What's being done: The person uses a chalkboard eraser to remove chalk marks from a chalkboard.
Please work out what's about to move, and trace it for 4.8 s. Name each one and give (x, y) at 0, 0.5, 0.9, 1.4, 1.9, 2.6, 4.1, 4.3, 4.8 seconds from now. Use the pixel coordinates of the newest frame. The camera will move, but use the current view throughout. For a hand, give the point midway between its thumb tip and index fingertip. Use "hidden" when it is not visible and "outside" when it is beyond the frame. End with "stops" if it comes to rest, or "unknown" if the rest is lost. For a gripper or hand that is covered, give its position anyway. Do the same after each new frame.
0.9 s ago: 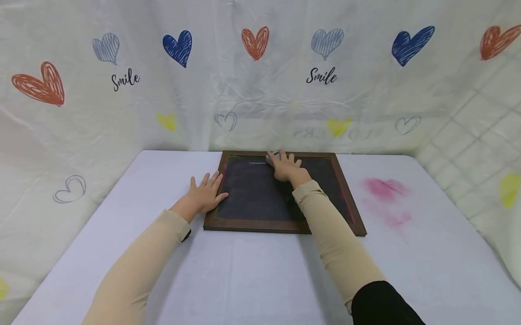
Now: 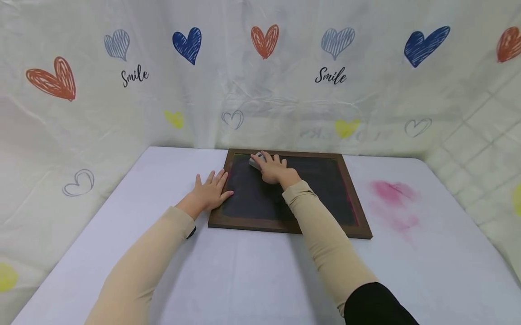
small gray chalkboard eraser: (256, 162) (304, 160) (318, 161) (280, 157) (243, 162) (266, 157) (297, 163) (269, 175) (264, 188)
right hand: (264, 163) (312, 160) (324, 160) (288, 159) (253, 164) (271, 159) (305, 165) (278, 178) (275, 190)

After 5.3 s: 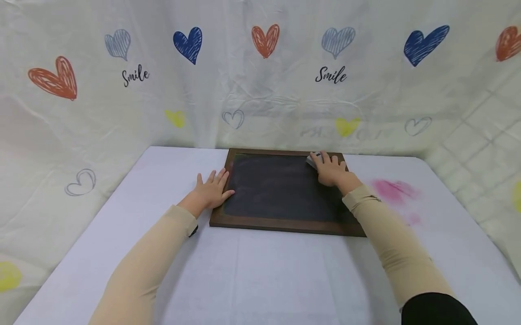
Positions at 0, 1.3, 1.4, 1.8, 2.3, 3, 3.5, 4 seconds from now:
small gray chalkboard eraser: (313, 160) (280, 156) (270, 158) (241, 178) (257, 171) (321, 158) (329, 156) hidden
right hand: (321, 161) (285, 158) (277, 160) (249, 180) (266, 173) (331, 158) (336, 156) unknown

